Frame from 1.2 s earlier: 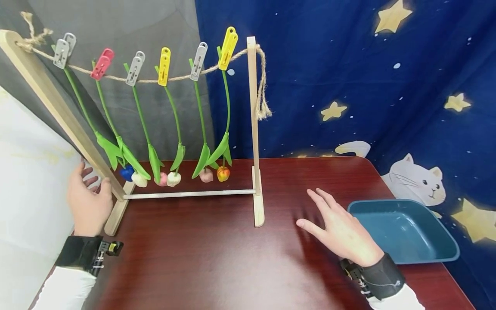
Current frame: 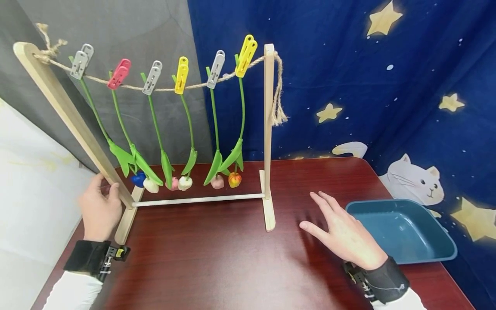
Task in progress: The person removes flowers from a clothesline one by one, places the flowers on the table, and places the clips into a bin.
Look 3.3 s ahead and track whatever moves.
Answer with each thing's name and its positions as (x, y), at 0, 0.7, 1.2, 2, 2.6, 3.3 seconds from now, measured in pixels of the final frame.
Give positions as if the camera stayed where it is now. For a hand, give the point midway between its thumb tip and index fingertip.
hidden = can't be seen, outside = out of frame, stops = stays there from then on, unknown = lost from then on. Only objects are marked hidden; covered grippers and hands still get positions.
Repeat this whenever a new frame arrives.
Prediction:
wooden clothesline rack: (199, 200) (224, 204) (238, 203) (237, 203) (235, 211) (235, 211)
blue tulip: (112, 145) (112, 145) (112, 145) (112, 145) (112, 145) (166, 140)
gray clothespin: (81, 62) (81, 62) (81, 62) (81, 62) (81, 62) (161, 68)
left hand: (116, 177) (144, 182) (164, 178) (159, 174) (165, 125) (166, 114)
right hand: (310, 209) (312, 212) (308, 214) (299, 207) (258, 116) (168, 57)

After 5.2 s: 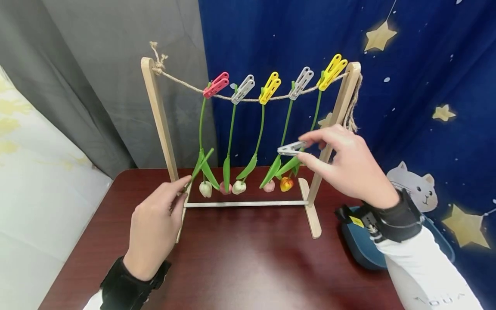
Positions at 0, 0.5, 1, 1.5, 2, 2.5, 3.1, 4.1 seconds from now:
blue tulip: (182, 194) (181, 225) (177, 244) (176, 245) (175, 247) (180, 245) stops
gray clothespin: (291, 149) (349, 193) (368, 226) (364, 232) stops
left hand: (191, 186) (206, 223) (223, 241) (221, 243) (220, 243) (219, 234) (205, 175) (206, 123)
right hand: (304, 150) (360, 196) (375, 226) (373, 236) (373, 235) (364, 208) (300, 152) (224, 83)

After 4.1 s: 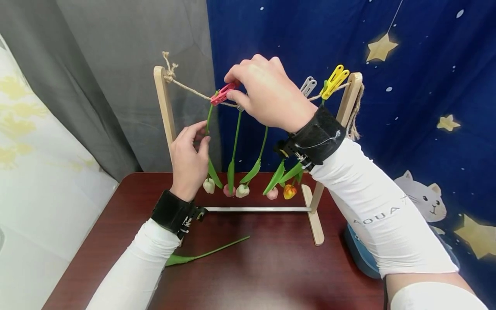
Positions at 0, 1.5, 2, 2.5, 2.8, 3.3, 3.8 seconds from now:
white tulip: (208, 146) (192, 166) (191, 190) (182, 219) (177, 241) (179, 264) (178, 263)
red clothespin: (223, 94) (261, 125) (303, 163) (343, 191) (361, 209) (373, 229) (367, 239)
left hand: (212, 129) (197, 159) (203, 182) (206, 207) (207, 223) (223, 250) (225, 256)
right hand: (230, 91) (271, 126) (313, 166) (354, 195) (370, 211) (383, 232) (381, 244)

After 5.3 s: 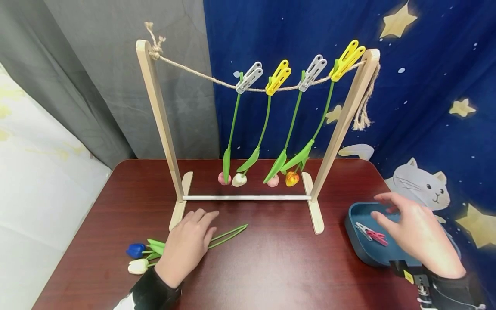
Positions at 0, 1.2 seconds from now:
left hand: (220, 222) (229, 141)
right hand: (376, 208) (301, 86)

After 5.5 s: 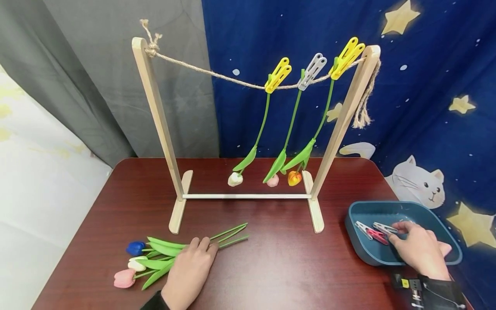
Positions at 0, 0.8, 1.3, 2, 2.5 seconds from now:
pink tulip: (177, 263) (174, 263) (120, 284) stops
left hand: (216, 250) (215, 253) (217, 240) (232, 191) (241, 156)
right hand: (397, 232) (396, 238) (396, 211) (367, 144) (331, 91)

